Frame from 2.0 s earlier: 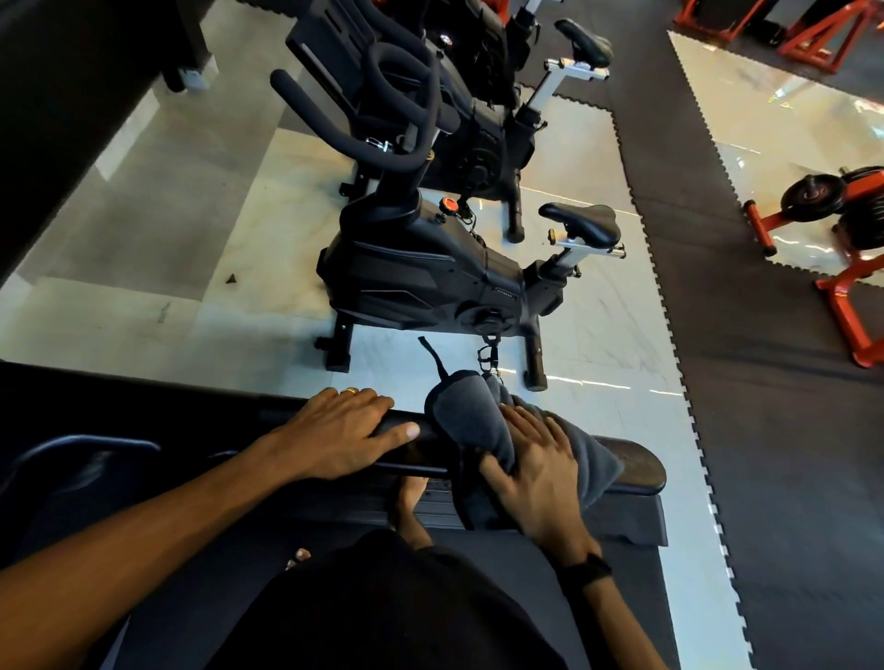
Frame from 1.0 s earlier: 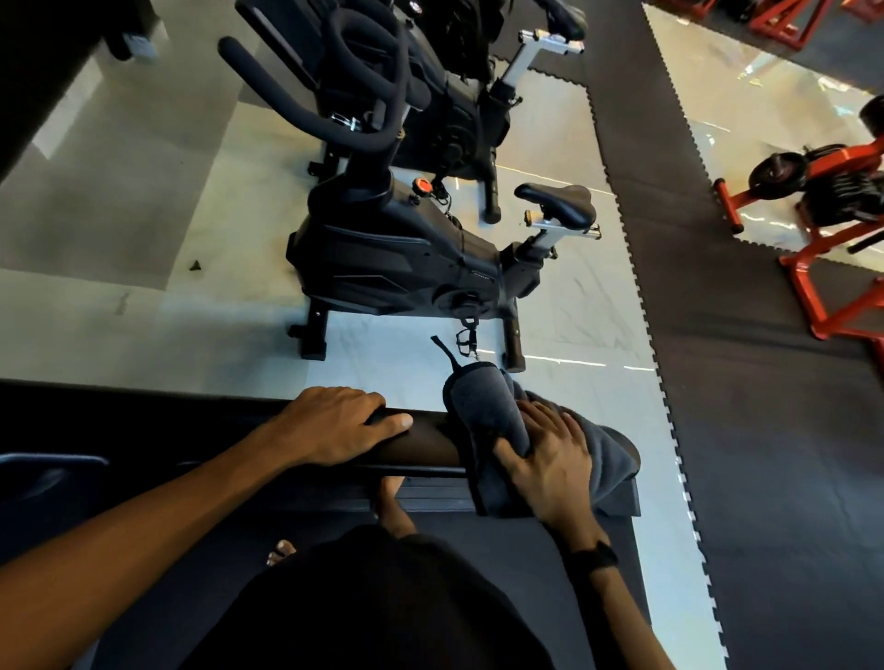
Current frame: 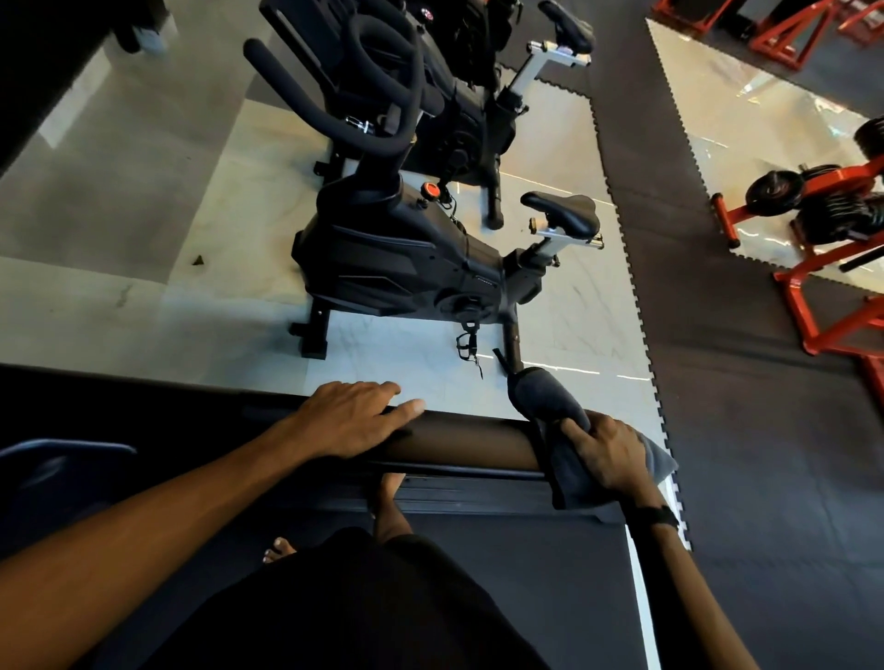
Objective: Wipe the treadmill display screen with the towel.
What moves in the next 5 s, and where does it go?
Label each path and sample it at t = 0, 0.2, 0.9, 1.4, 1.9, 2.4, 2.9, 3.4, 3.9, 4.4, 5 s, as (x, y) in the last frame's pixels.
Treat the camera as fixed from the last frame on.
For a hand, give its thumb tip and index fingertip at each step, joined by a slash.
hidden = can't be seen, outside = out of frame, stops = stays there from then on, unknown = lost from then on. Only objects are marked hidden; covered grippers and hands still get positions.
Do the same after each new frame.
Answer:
gray and pink towel: (580, 442) (551, 446) (137, 400) (101, 427) (152, 522) (104, 593) outside outside outside (100, 622) (130, 537)
left hand: (422, 396)/(401, 388) (384, 337)/(383, 342) outside outside outside outside outside outside outside outside outside
right hand: (562, 416)/(568, 430) (520, 429)/(516, 416) (54, 389)/(122, 381) (36, 449)/(57, 384) (176, 605)/outside outside outside outside outside (110, 668)/(58, 656) (148, 580)/(70, 563)

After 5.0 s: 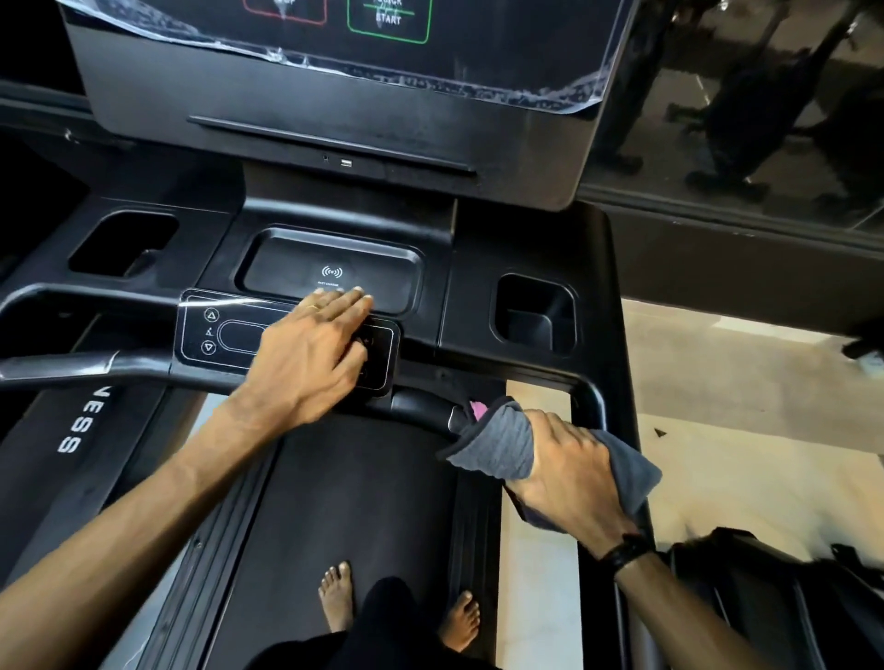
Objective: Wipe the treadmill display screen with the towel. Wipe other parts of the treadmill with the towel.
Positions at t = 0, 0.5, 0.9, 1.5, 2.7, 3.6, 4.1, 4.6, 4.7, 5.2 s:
gray and pink towel: (539, 459) (454, 422) (548, 462) (437, 439) (229, 355) (174, 365) (149, 372) (64, 383) (53, 381) (27, 377)
left hand: (357, 333)/(358, 300) (417, 320)/(396, 318) (421, 339)/(409, 314) (305, 390)/(297, 324) (43, 367)/(31, 318) outside outside outside outside outside
right hand: (506, 472)/(526, 429) (434, 441)/(448, 396) (504, 467)/(529, 425) (407, 420)/(435, 371) (195, 371)/(174, 281) (150, 394)/(138, 358) (113, 394)/(117, 360) (4, 402)/(32, 366) outside/(21, 368) outside

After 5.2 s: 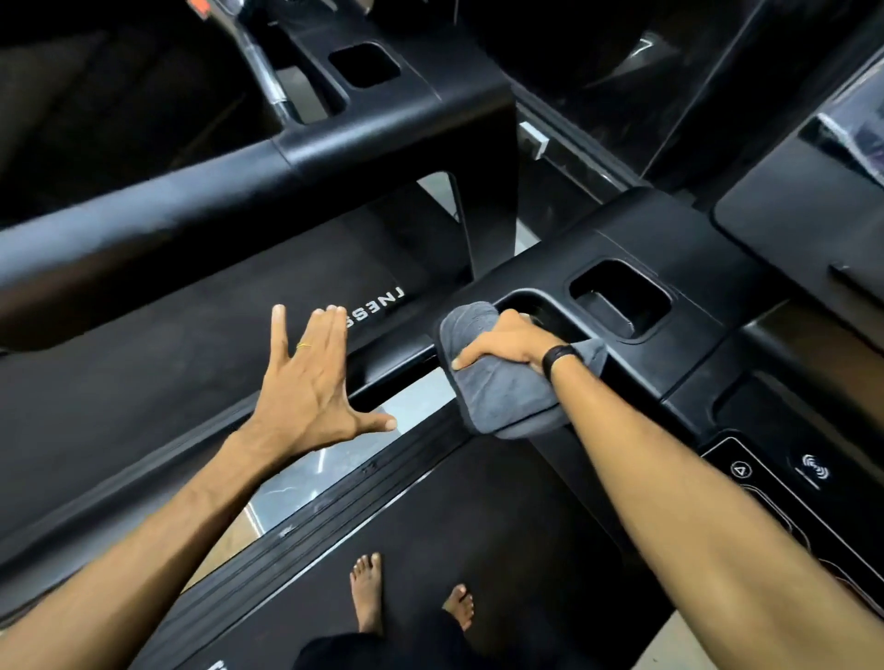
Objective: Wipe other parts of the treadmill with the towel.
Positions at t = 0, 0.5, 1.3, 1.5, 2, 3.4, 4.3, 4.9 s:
gray and pink towel: (508, 373) (525, 376) (658, 492) (644, 512) (272, 631) (106, 613) (274, 488) (296, 474)
left hand: (400, 421)/(326, 324) (414, 448)/(391, 400) (403, 612)/(403, 525) outside/(348, 574) outside (173, 508)/(215, 432) (180, 498)/(227, 431) (182, 500)/(227, 433)
right hand: (452, 364)/(483, 347) (480, 373)/(511, 340) (591, 483)/(605, 418) (587, 503)/(596, 445) (275, 620)/(265, 547) (90, 604)/(148, 553) (281, 475)/(293, 454) (300, 459)/(310, 442)

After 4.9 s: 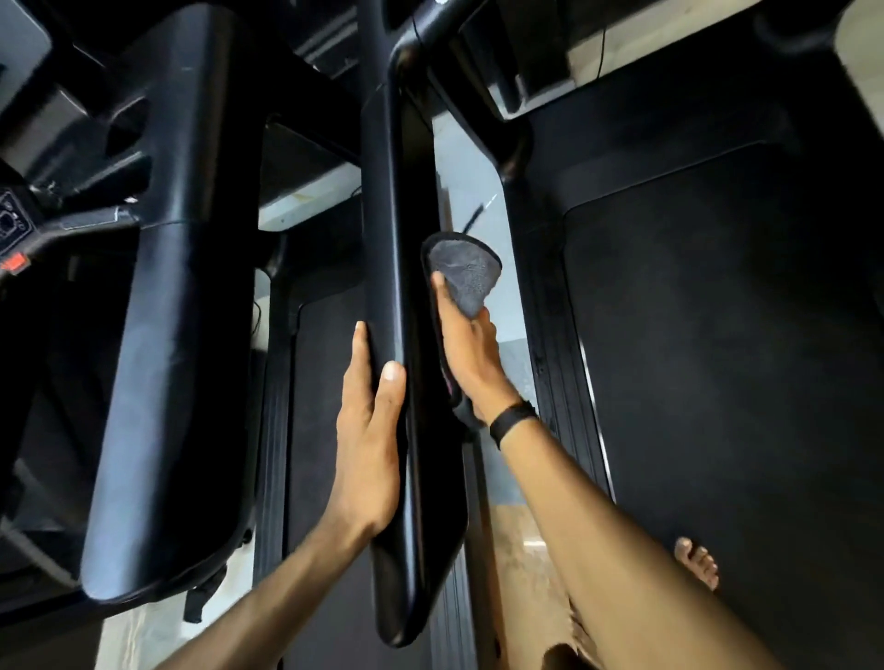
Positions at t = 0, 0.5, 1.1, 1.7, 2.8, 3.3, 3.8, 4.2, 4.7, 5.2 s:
gray and pink towel: (459, 304) (458, 459) (440, 233) (434, 146) hidden (369, 219) (369, 559) (355, 592) hidden hidden
left hand: (396, 367)/(363, 320) (362, 374)/(351, 324) (374, 139)/(358, 139) (378, 151)/(358, 141) unknown
right hand: (437, 272)/(436, 285) (407, 434)/(423, 416) (401, 190)/(414, 210) (413, 97)/(411, 146) unknown

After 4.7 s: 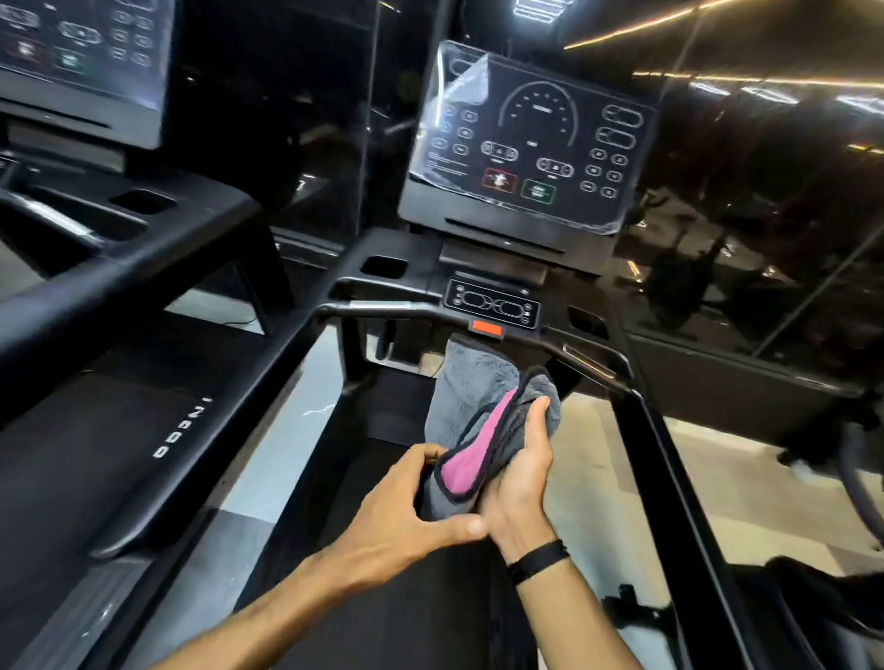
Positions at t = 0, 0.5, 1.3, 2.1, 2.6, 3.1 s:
gray and pink towel: (481, 426) (523, 510) (425, 526) (592, 544) (705, 564) (661, 580)
left hand: (493, 530)/(464, 462) (505, 493)/(524, 448) (442, 456)/(468, 392) (536, 505)/(518, 494) (675, 526)/(661, 516) (689, 636)/(686, 589)
right hand: (543, 397)/(492, 388) (569, 458)/(559, 467) (444, 479)/(468, 472) (651, 486)/(678, 489) (783, 545)/(791, 541) (744, 555)/(729, 538)

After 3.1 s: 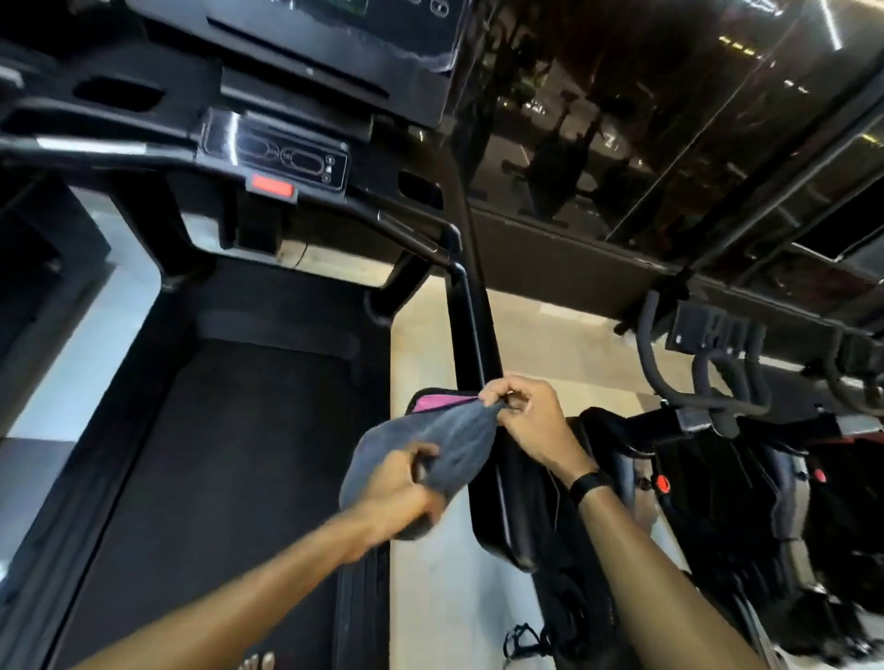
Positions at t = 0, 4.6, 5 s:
gray and pink towel: (421, 456) hidden (450, 323)

